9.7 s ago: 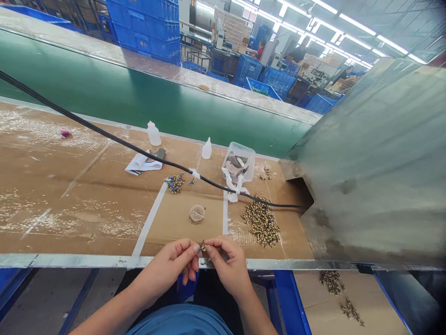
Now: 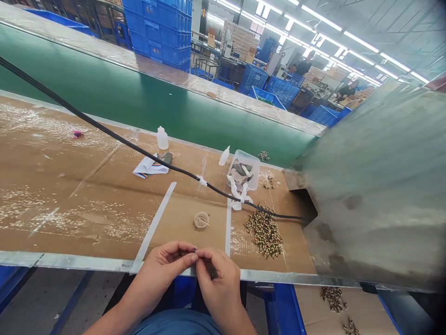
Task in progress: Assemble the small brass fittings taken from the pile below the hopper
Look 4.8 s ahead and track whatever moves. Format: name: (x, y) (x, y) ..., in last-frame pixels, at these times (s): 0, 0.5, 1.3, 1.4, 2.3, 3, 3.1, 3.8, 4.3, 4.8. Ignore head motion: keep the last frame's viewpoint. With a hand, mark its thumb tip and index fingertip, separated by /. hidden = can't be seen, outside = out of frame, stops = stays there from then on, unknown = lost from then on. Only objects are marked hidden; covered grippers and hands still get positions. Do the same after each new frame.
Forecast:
thin wooden stick: (203, 221) (204, 222) (206, 222) (208, 224) (197, 234) (196, 233) (197, 233) (206, 222) (201, 234) (198, 237)
small dark blue cap: (194, 251) (187, 234) (189, 233) (189, 234) (189, 236) stops
left hand: (197, 255)/(196, 250) (186, 238)/(189, 234) (186, 237)/(190, 233) (186, 238)/(190, 233) (186, 240)/(192, 235) (186, 242)/(194, 236) (186, 241)/(194, 236) (187, 241)/(192, 236) stops
right hand: (201, 260)/(194, 256) (212, 233)/(212, 225) (214, 225)/(211, 227) (217, 225)/(214, 228) (210, 235)/(207, 238) (209, 232)/(206, 233) (210, 232)/(207, 233) (212, 224)/(210, 225) (216, 233)/(213, 239) (211, 237)/(207, 241)

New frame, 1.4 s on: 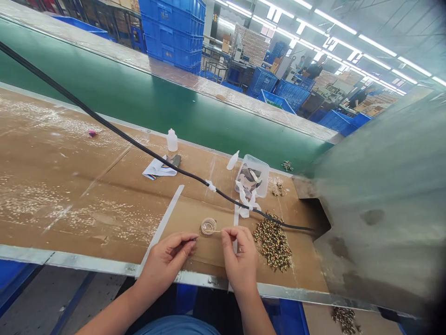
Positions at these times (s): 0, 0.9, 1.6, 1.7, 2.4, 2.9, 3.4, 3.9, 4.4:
thin wooden stick: (216, 232) (205, 242) (204, 241) (205, 241) (213, 229) (209, 242) (205, 244) (207, 242) (213, 224)
right hand: (225, 234)/(222, 236) (219, 244)/(215, 248) (218, 240)/(215, 242) (218, 241)/(215, 242) (221, 232)/(218, 233) (225, 242)/(222, 248) (219, 246)/(215, 250) (221, 244)/(217, 248) (221, 231)/(218, 226)

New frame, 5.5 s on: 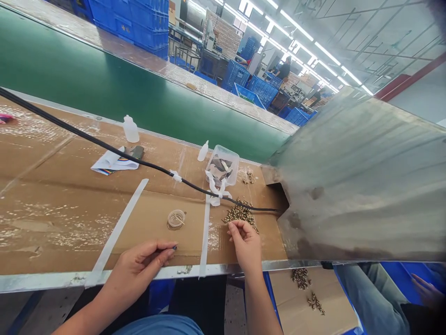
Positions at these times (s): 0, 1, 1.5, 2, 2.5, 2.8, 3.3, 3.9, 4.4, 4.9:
small brass fitting: hidden (218, 230) (217, 230) (219, 231) (219, 231) (216, 236) (215, 236) (215, 239) stops
right hand: (232, 225)/(229, 226) (224, 232)/(220, 229) (221, 235)/(218, 231) (223, 234)/(219, 231) (222, 235)/(219, 232) (218, 237)/(218, 232) (215, 240)/(220, 236) (215, 244)/(221, 240) (216, 243)/(220, 239) (215, 245)/(217, 239)

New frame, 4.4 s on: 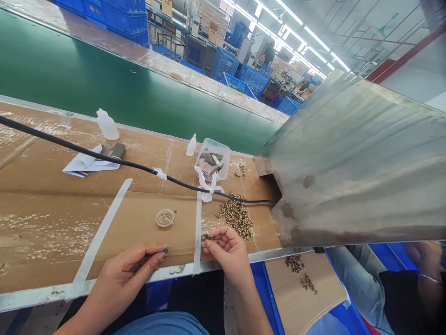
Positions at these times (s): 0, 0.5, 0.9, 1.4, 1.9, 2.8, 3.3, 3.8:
small brass fitting: (206, 237) (205, 238) (192, 249) (172, 264) (170, 263) (170, 262) (170, 264) (174, 258)
left hand: (162, 262)/(166, 250) (162, 261)/(165, 250) (163, 260)/(165, 250) (171, 259)/(175, 252) (171, 256)/(174, 252) (171, 255)/(174, 251) stops
right hand: (207, 241)/(212, 236) (206, 243)/(209, 237) (193, 255)/(200, 247) (172, 273)/(179, 265) (170, 271)/(175, 264) (170, 270)/(176, 265) (174, 271)/(175, 262) (178, 256)/(177, 257)

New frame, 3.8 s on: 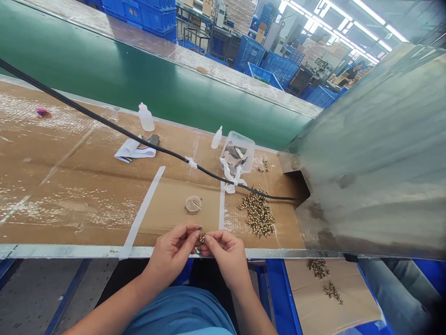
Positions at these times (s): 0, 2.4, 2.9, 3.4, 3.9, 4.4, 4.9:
small dark blue cap: (200, 228) hidden hidden (199, 233) (200, 235) stops
small brass fitting: hidden hidden hidden hidden (247, 228) (232, 232) (211, 233)
right hand: (206, 237)/(204, 239) (276, 180)/(273, 179) (277, 178)/(274, 171) (263, 234)/(260, 232) (250, 232)/(246, 230) (236, 231)/(235, 232) (215, 232)/(215, 231)

